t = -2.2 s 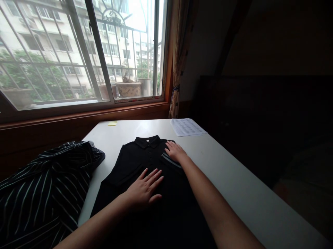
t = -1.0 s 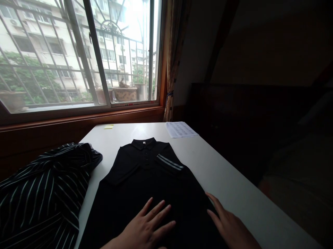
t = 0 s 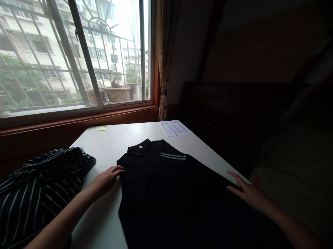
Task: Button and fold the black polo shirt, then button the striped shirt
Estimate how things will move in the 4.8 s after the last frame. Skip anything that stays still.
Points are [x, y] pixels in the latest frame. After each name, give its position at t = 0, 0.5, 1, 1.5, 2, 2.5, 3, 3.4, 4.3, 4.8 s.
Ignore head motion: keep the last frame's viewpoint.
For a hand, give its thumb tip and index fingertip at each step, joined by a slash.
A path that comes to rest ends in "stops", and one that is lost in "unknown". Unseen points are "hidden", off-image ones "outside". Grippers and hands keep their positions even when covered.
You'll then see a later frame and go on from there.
black polo shirt: [178, 194] [179, 194] [171, 194] [167, 196] [169, 196] [164, 187] [157, 180] [157, 183] [157, 183] [158, 185]
left hand: [114, 175]/[125, 172] [115, 171]/[119, 176] unknown
right hand: [229, 186]/[228, 172] [239, 190]/[234, 177] [216, 168]/[211, 160] [213, 164]/[210, 158] [224, 166]/[224, 167] [208, 154]/[206, 152] [198, 143]/[194, 138] [173, 155]/[174, 149] [205, 160]/[204, 154] [209, 167]/[211, 163]

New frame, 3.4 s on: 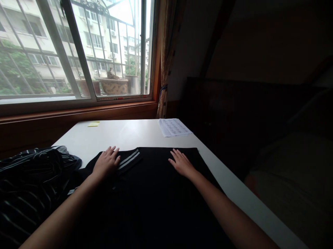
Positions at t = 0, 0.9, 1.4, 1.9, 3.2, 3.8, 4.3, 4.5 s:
black polo shirt: [152, 185] [152, 185] [152, 190] [155, 192] [165, 194] stops
left hand: [118, 157]/[118, 149] [117, 159]/[117, 150] [121, 168]/[128, 160] outside/[143, 220] [146, 209]/[152, 190] stops
right hand: [171, 158]/[172, 151] [206, 166]/[204, 158] [210, 175]/[212, 169] [210, 174]/[211, 168] [183, 176]/[182, 165] [175, 169]/[175, 161] [182, 156]/[181, 147] [188, 151]/[189, 144]

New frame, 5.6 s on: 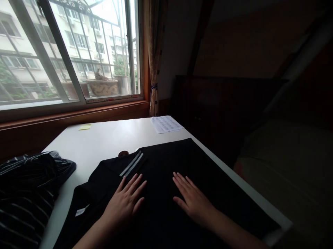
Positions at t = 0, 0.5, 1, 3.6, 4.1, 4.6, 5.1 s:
black polo shirt: [162, 187] [162, 187] [162, 187] [163, 187] [162, 185] [160, 182] [153, 179]
right hand: [176, 198]/[172, 177] [220, 171]/[215, 165] [183, 219]/[177, 192] [278, 192]/[274, 194] unknown

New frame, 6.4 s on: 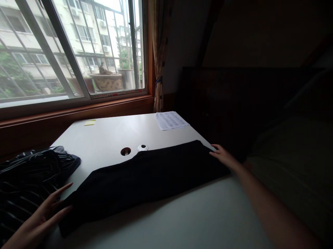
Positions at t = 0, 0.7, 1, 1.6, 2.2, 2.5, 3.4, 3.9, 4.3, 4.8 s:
right hand: [210, 152]/[210, 146] [214, 157]/[211, 152] [210, 152]/[210, 148] [196, 144]/[194, 144] [196, 142]/[194, 142] [197, 144]/[195, 143] [194, 140]/[192, 138] [185, 158]/[182, 148] [191, 146]/[189, 139] [189, 175]/[185, 161]

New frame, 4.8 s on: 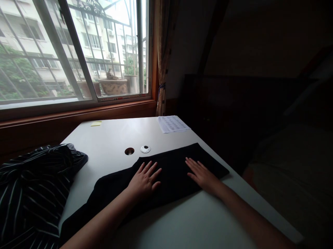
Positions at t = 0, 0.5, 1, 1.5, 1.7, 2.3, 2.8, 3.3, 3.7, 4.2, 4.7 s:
left hand: [160, 184]/[162, 170] [154, 201]/[159, 184] [139, 223]/[143, 196] [124, 217]/[128, 193] [114, 212]/[117, 191] [106, 212]/[109, 192] [114, 177]/[116, 171] [108, 175]/[107, 177] [108, 176]/[109, 174] [109, 176]/[111, 171] [111, 178]/[114, 172]
right hand: [189, 175]/[185, 162] [206, 168]/[202, 157] [158, 178]/[155, 164] [140, 204]/[137, 181] [139, 204]/[137, 181] [126, 195]/[127, 175] unknown

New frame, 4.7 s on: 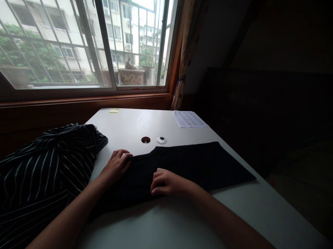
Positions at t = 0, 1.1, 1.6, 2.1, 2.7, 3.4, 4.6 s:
left hand: [130, 161]/[133, 156] [154, 199]/[160, 197] [154, 201]/[162, 196] [155, 205]/[164, 202] [154, 207]/[165, 203] [151, 209]/[165, 200] [150, 221]/[165, 193]
right hand: [152, 196]/[151, 194] [156, 185]/[150, 171] [156, 186]/[150, 172] [155, 184]/[149, 172] [166, 194]/[159, 176] [166, 199]/[159, 177] [209, 149]/[210, 142]

